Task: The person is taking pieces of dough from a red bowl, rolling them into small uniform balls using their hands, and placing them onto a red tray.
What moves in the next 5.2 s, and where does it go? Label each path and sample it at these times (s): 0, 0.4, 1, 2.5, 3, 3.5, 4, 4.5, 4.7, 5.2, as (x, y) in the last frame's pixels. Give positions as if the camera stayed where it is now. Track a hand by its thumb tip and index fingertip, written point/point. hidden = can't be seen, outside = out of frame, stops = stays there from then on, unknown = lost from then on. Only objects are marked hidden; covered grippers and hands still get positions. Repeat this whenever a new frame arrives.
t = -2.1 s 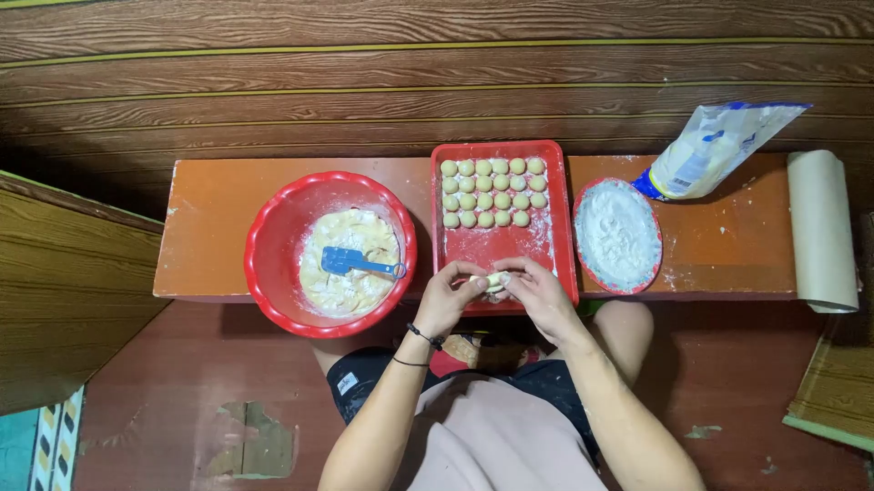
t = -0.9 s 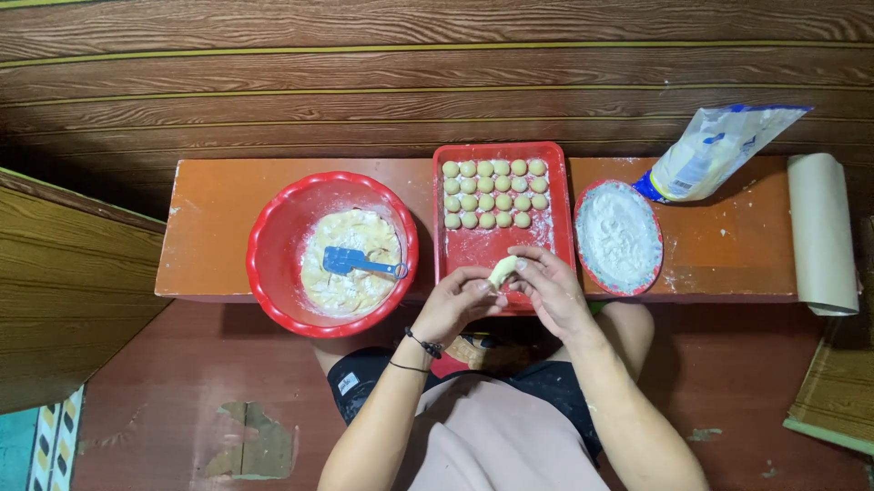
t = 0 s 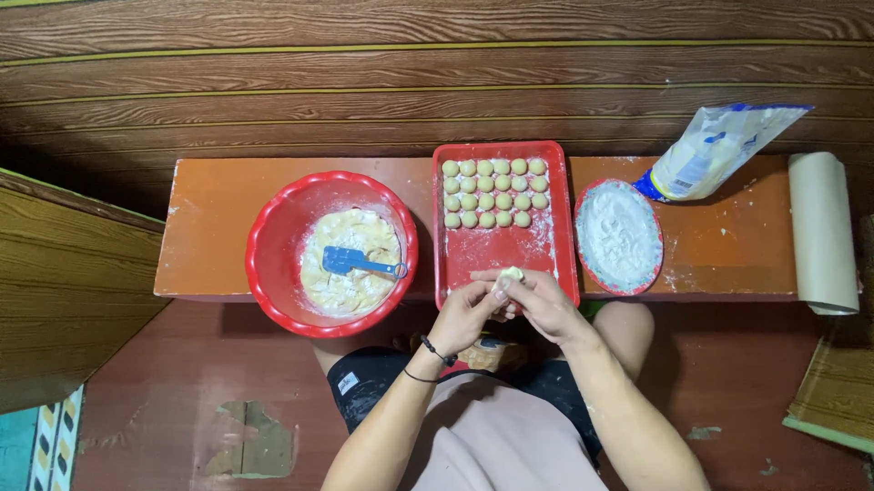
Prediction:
small pale yellow dough piece: (509, 277) (498, 279) (507, 278) (504, 283) (505, 283) (500, 280) (496, 281) (494, 280) (492, 281) (488, 274)
left hand: (508, 292)/(512, 299) (499, 285)/(503, 288) (507, 295)/(520, 295) (502, 300)/(515, 291) (499, 290)/(515, 283) (493, 274)/(508, 277) (491, 265)/(504, 275) (493, 264)/(505, 264) (486, 265)/(502, 258) (483, 273)/(490, 250)
right hand: (496, 274)/(488, 291) (497, 270)/(481, 290) (500, 274)/(488, 256) (521, 252)/(489, 257) (515, 255)/(493, 251) (497, 274)/(490, 244) (500, 272)/(489, 249) (498, 275)/(488, 259) (494, 283)/(493, 267) (494, 286)/(490, 263)

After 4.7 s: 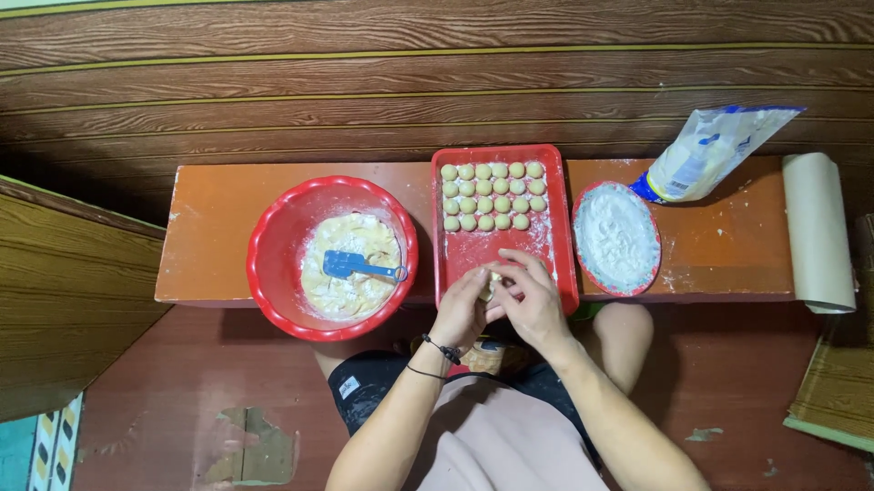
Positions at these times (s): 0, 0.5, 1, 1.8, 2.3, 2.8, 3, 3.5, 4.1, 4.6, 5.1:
small pale yellow dough piece: (492, 282) (487, 275) (498, 273) (495, 272) (494, 269) (494, 269) (492, 272) (495, 280) (479, 278) (473, 278) (461, 284)
left hand: (486, 266)/(501, 260) (483, 274)/(490, 252) (498, 286)/(490, 257) (486, 276)/(480, 267) (482, 272)/(480, 263) (487, 274)/(481, 268) (489, 276)/(477, 248) (489, 278)/(490, 269) (477, 266)/(484, 256) (467, 266)/(479, 247) (454, 255)/(463, 273)
right hand: (494, 285)/(492, 269) (493, 287)/(490, 264) (509, 272)/(505, 257) (509, 270)/(506, 259) (511, 274)/(510, 259) (501, 280)/(504, 258) (507, 275)/(503, 260) (501, 284)/(497, 267) (504, 281)/(500, 262) (517, 274)/(507, 259) (512, 276)/(502, 265)

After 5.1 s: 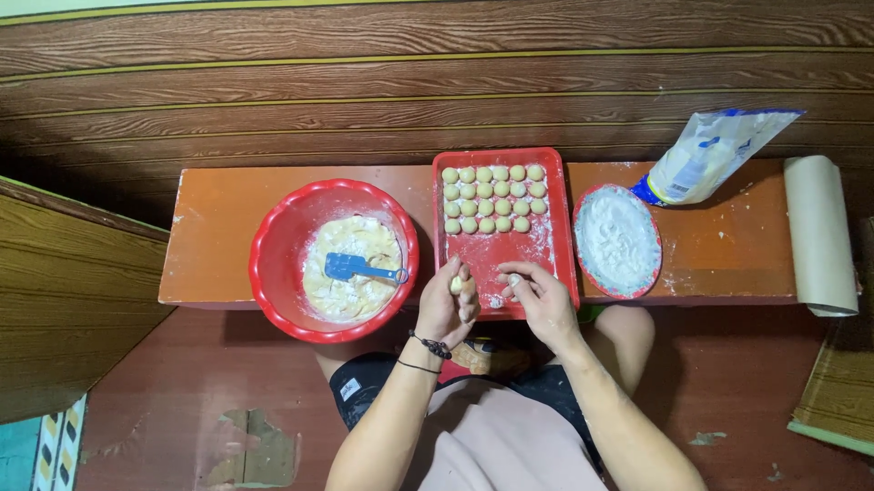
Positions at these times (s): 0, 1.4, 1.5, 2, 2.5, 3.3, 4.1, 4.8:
small pale yellow dough piece: (462, 285) hidden hidden hidden hidden (480, 288) hidden hidden
left hand: (455, 256)/(464, 275) (422, 332)/(417, 258) (444, 235)/(487, 216) (477, 265)/(511, 285) (455, 259)/(482, 235) (428, 246)/(486, 231) (482, 280)/(525, 257) (489, 290)/(494, 265)
right hand: (513, 277)/(502, 266) (447, 323)/(444, 243) (448, 308)/(451, 242) (450, 307)/(453, 228) (451, 331)/(440, 252) (454, 298)/(466, 229) (466, 290)/(468, 231) (456, 298)/(461, 233)

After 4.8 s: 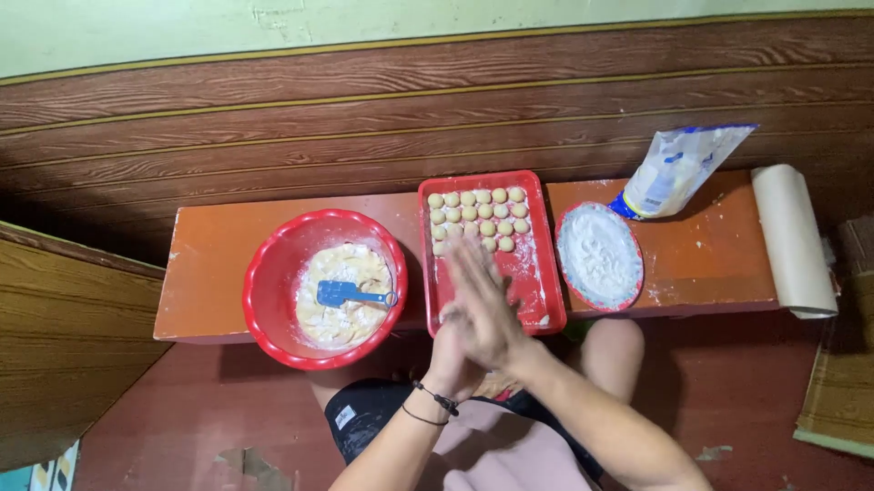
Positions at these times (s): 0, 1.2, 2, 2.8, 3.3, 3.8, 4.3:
left hand: (473, 303)/(477, 279) (445, 281)/(460, 267) (445, 276)/(469, 252) (421, 263)/(462, 251) (438, 268)/(459, 253) (419, 267)/(473, 250) (437, 263)/(468, 253)
right hand: (439, 311)/(442, 250) (420, 374)/(417, 294) (449, 368)/(434, 272) (441, 333)/(442, 270) (427, 341)/(420, 273) (432, 342)/(429, 284) (449, 309)/(454, 245)

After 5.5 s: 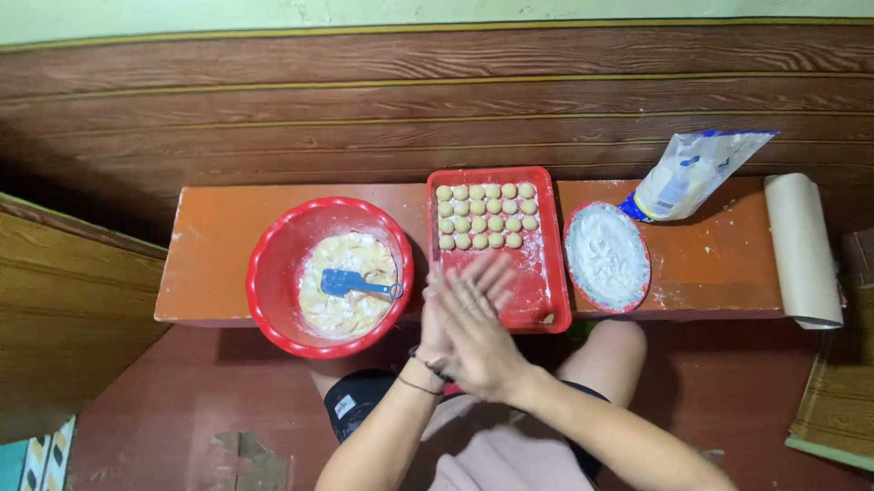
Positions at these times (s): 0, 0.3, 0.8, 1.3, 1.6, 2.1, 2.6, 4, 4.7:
left hand: (441, 254)/(470, 240) (454, 263)/(498, 257) (467, 260)/(485, 245) (460, 269)/(503, 266) (454, 286)/(495, 271) (435, 334)/(500, 277) (471, 269)/(482, 249) (453, 268)/(491, 254) (442, 270)/(493, 251)
right hand: (423, 356)/(428, 280) (427, 327)/(432, 264) (443, 311)/(444, 246) (447, 316)/(453, 250) (460, 309)/(459, 247) (436, 348)/(441, 271) (436, 349)/(437, 275) (441, 330)/(438, 260) (446, 345)/(443, 265)

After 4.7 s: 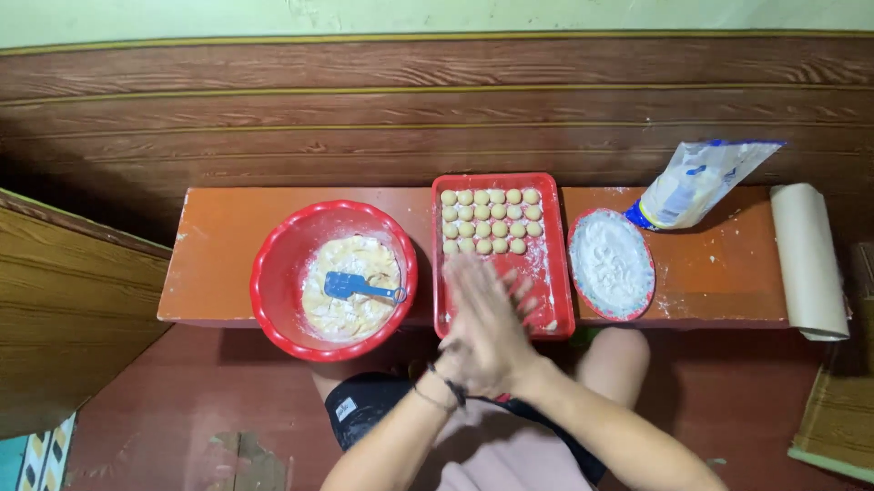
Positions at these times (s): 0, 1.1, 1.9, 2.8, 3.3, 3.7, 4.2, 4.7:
left hand: (447, 273)/(499, 255) (464, 266)/(512, 254) (428, 320)/(444, 260) (434, 256)/(485, 257) (464, 291)/(500, 285) (484, 282)/(500, 265) (472, 274)/(502, 269) (473, 281)/(488, 272)
right hand: (452, 349)/(449, 268) (432, 318)/(443, 259) (439, 339)/(444, 272) (445, 327)/(449, 270) (432, 330)/(439, 268) (490, 292)/(480, 242) (476, 320)/(479, 291) (482, 320)/(483, 294)

